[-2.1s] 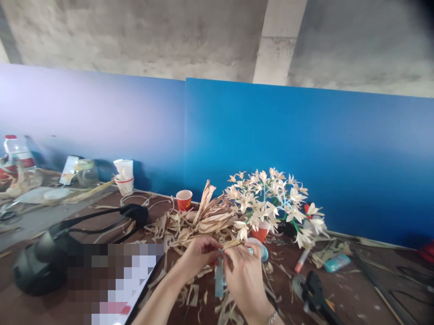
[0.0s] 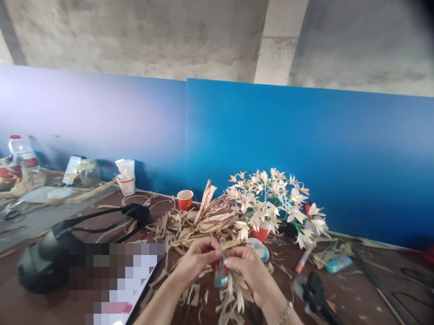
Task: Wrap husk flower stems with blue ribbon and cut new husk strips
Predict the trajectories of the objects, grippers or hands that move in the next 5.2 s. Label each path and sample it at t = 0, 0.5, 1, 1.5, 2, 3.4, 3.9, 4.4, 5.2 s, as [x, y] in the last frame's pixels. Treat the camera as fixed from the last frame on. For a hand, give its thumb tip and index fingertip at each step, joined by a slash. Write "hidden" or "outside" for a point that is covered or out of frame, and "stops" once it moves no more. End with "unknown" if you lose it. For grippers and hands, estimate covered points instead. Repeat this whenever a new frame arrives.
husk flower sprig with blue-wrapped stem: [233, 281] [228, 256] [222, 254] [223, 254] [226, 252] [226, 252] [232, 281] [229, 278] [229, 275]
right hand: [225, 261]/[221, 267] [233, 253]/[227, 259] [232, 255]/[226, 261] [230, 252]/[227, 261] [232, 251]/[229, 260] [230, 252]/[225, 256] [223, 256]/[223, 263] [226, 259]/[223, 256] [226, 258]/[223, 257]

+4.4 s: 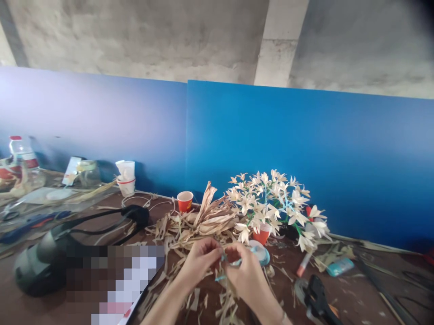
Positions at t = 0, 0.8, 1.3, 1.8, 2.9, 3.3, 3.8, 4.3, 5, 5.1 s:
husk flower sprig with blue-wrapped stem: [229, 281] [229, 278] [228, 257] [224, 255] [235, 285] [230, 260] [237, 288] [229, 269] stops
right hand: [226, 261]/[223, 258] [226, 260]/[223, 260] [233, 254]/[228, 260] [230, 257]/[226, 262] [226, 261]/[224, 268] [231, 254]/[226, 261] [224, 258]/[224, 272] [230, 257]/[225, 263] [228, 253]/[226, 260] [227, 253]/[225, 260]

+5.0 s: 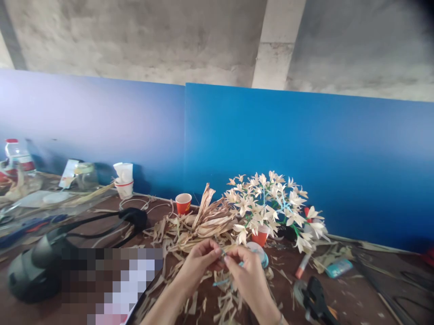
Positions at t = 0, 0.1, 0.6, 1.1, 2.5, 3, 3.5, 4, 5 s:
husk flower sprig with blue-wrapped stem: [229, 273] [228, 273] [237, 292] [228, 273] [228, 261] [227, 258] [234, 294] [223, 312] [213, 314]
left hand: [222, 249]/[218, 253] [222, 252]/[219, 253] [220, 254]/[217, 257] [221, 250]/[219, 254] [224, 256]/[222, 256] [224, 254]/[220, 255] [222, 255]/[218, 258] [216, 269]/[211, 274] [206, 266]/[206, 267]
right hand: [227, 256]/[225, 263] [225, 256]/[223, 263] [224, 263]/[222, 267] [225, 258]/[222, 266] [230, 257]/[225, 262] [231, 255]/[225, 257] [221, 261]/[223, 274] [234, 258]/[229, 265] [225, 282]/[222, 285]

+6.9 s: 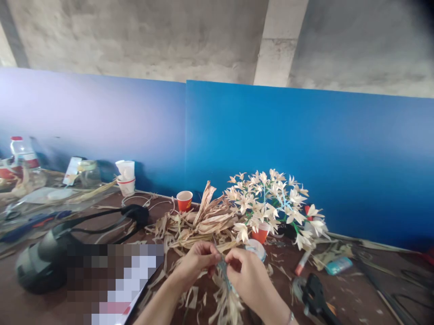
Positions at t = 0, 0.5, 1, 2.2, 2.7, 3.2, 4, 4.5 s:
husk flower sprig with blue-wrapped stem: [227, 297] [229, 266] [228, 258] [229, 259] [227, 251] [227, 253] [228, 257] [227, 261]
light blue ribbon: [225, 275] [227, 263] [224, 254] [224, 292] [224, 289] [225, 287] [224, 292] [221, 292]
left hand: [222, 256]/[217, 260] [223, 250]/[218, 256] [222, 250]/[224, 246] [224, 249]/[222, 253] [222, 248]/[219, 254] [222, 254]/[218, 256] [220, 248]/[218, 251] [222, 246]/[216, 253]
right hand: [235, 267]/[226, 269] [228, 262]/[225, 255] [230, 254]/[224, 257] [231, 255]/[228, 260] [233, 251]/[228, 252] [232, 251]/[227, 254] [225, 254]/[222, 258] [226, 260]/[222, 255]

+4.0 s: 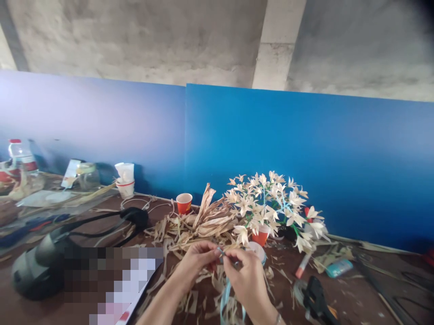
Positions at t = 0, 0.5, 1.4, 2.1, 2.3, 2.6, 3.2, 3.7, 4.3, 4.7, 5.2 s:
husk flower sprig with blue-wrapped stem: [229, 260] [228, 264] [227, 258] [241, 291] [235, 288] [228, 272] [216, 236] [226, 256] [226, 252] stops
light blue ribbon: [225, 296] [222, 296] [222, 295] [216, 297] [219, 302] [220, 299] [201, 285] [216, 296] [222, 298] [224, 294] [222, 291]
left hand: [221, 250]/[219, 253] [223, 249]/[216, 256] [222, 250]/[219, 252] [218, 252]/[214, 257] [218, 248]/[214, 255] [213, 240]/[206, 248] [195, 228]/[191, 234] [222, 246]/[216, 256] [224, 250]/[221, 254] [223, 252]/[219, 253] [221, 247]/[219, 254]
right hand: [225, 257]/[222, 261] [227, 263]/[222, 257] [227, 255]/[224, 261] [225, 262]/[220, 267] [225, 258]/[221, 272] [228, 253]/[224, 258] [241, 277]/[239, 281] [229, 257]/[225, 255] [235, 257]/[228, 259] stops

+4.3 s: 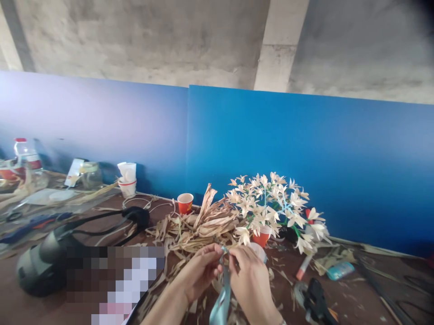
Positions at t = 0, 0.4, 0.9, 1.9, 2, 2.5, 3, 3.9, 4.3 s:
husk flower sprig with blue-wrapped stem: [227, 253] [228, 253] [226, 252] [230, 263] [230, 261] [237, 297] [230, 264] [237, 299] [233, 296]
left hand: [224, 251]/[221, 255] [224, 252]/[219, 254] [221, 247]/[220, 254] [224, 249]/[219, 256] [223, 249]/[220, 254] [221, 251]/[220, 253] [224, 251]/[220, 257] [221, 255]/[216, 263] [221, 252]/[215, 257]
right hand: [235, 257]/[228, 259] [235, 255]/[229, 258] [233, 256]/[226, 258] [231, 259]/[226, 260] [232, 258]/[227, 257] [225, 260]/[224, 271] [228, 258]/[226, 263] [223, 261]/[223, 272] [221, 261]/[218, 266]

